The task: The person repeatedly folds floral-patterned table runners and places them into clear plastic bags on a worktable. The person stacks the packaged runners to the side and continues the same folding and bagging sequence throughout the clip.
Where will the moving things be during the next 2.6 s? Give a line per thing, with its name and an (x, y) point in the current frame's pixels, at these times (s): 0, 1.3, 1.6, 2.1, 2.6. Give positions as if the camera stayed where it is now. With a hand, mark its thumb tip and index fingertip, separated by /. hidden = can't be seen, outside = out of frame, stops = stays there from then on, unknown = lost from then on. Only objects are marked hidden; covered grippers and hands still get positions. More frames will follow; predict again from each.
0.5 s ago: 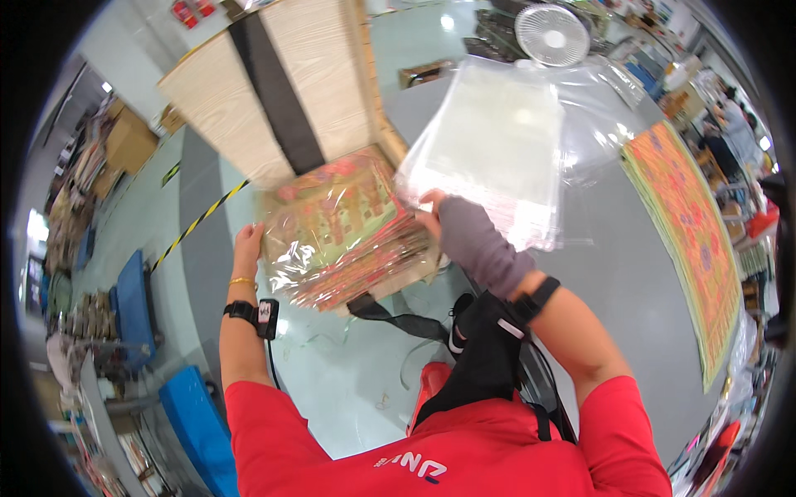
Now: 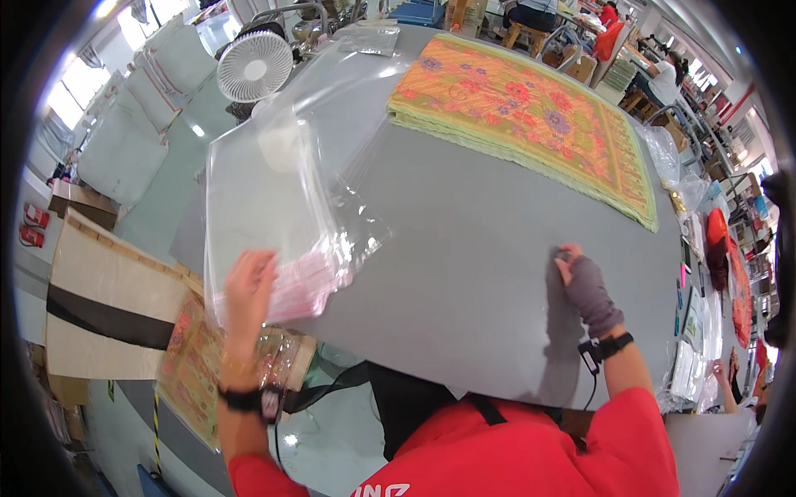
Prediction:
orange and green floral table runner: (522, 109) (536, 127) (525, 125) (538, 160) (571, 290)
left hand: (266, 266)/(265, 258) (335, 105)/(330, 111) (296, 66)/(294, 69) (281, 168)/(288, 160) (253, 320)/(253, 317)
right hand: (557, 263)/(560, 253) (452, 171)/(456, 163) (502, 143)/(504, 142) (658, 274)/(656, 267) (654, 399)/(654, 392)

